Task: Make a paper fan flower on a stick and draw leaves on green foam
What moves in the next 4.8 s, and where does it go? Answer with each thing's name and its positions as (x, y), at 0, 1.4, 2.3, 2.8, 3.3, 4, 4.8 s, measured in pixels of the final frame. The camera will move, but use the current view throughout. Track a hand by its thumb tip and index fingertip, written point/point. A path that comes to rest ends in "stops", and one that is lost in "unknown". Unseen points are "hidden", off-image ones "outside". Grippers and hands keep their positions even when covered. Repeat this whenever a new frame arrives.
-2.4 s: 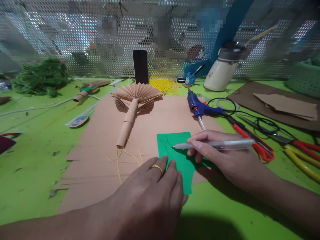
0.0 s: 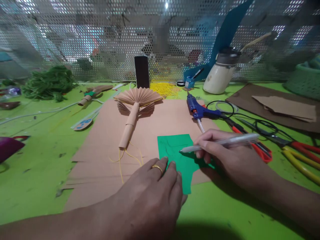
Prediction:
silver-white pen: (219, 144) (211, 146) (216, 145) (211, 147) (213, 144) stops
right hand: (196, 143)/(198, 154) (190, 144)/(189, 153) (194, 145)/(196, 154) (189, 145)/(186, 151) (192, 143)/(191, 150) (190, 143)/(189, 151) (191, 141)/(191, 151)

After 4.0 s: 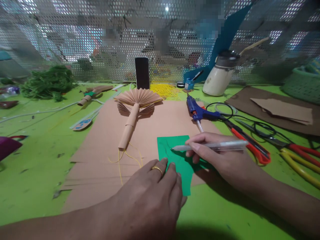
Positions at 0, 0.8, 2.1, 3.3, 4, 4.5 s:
silver-white pen: (210, 146) (210, 145) (216, 146) (212, 145) (219, 144) (219, 143)
right hand: (190, 144)/(189, 152) (191, 143)/(191, 152) (196, 147)/(196, 155) (191, 145)/(187, 148) (196, 145)/(196, 153) (195, 142)/(196, 150)

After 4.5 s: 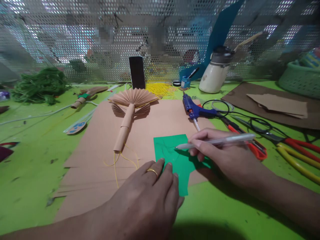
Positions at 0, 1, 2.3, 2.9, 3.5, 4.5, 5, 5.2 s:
silver-white pen: (215, 142) (210, 147) (211, 143) (200, 151) (223, 160) (220, 150) (218, 154) (216, 154)
green foam sheet: (173, 161) (172, 161) (172, 162) (174, 164) (172, 169) (169, 171) (164, 171) (164, 171)
left hand: (181, 196)/(177, 178) (181, 195)/(177, 178) (186, 198)/(178, 182) (188, 203)/(174, 187) (169, 184)/(159, 188) (169, 192)/(164, 188) (165, 206)/(163, 195) (162, 203)/(162, 196)
right hand: (190, 141)/(192, 150) (188, 147)/(187, 156) (188, 143)/(186, 150) (186, 150)/(174, 141) (198, 160)/(185, 148) (194, 147)/(193, 156) (189, 150)/(192, 160) (188, 149)/(190, 160)

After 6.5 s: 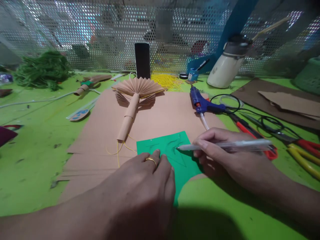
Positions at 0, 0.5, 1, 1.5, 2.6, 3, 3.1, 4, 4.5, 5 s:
left hand: (167, 193)/(168, 183) (168, 192)/(172, 182) (167, 192)/(170, 181) (164, 196)/(164, 191) (166, 194)/(168, 184) (166, 193)/(169, 181) (167, 195)/(170, 181) (170, 194)/(170, 181) (167, 192)/(169, 181) (168, 194)/(169, 184)
right hand: (195, 141)/(197, 152) (196, 139)/(199, 151) (197, 141)/(203, 153) (193, 143)/(195, 155) (192, 142)/(194, 154) (196, 141)/(204, 153) (197, 139)/(203, 151) (191, 140)/(194, 151) (194, 138)/(198, 151) (193, 141)/(198, 155)

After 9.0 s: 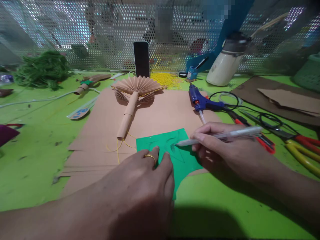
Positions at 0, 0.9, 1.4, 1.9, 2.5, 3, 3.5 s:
silver-white pen: (219, 137) (227, 136) (220, 138) (220, 138) (221, 136) stops
right hand: (192, 135)/(195, 147) (197, 135)/(205, 147) (192, 137)/(193, 148) (193, 138)/(194, 147) (195, 137)/(196, 144) (195, 136)/(197, 145) (197, 136)/(201, 144)

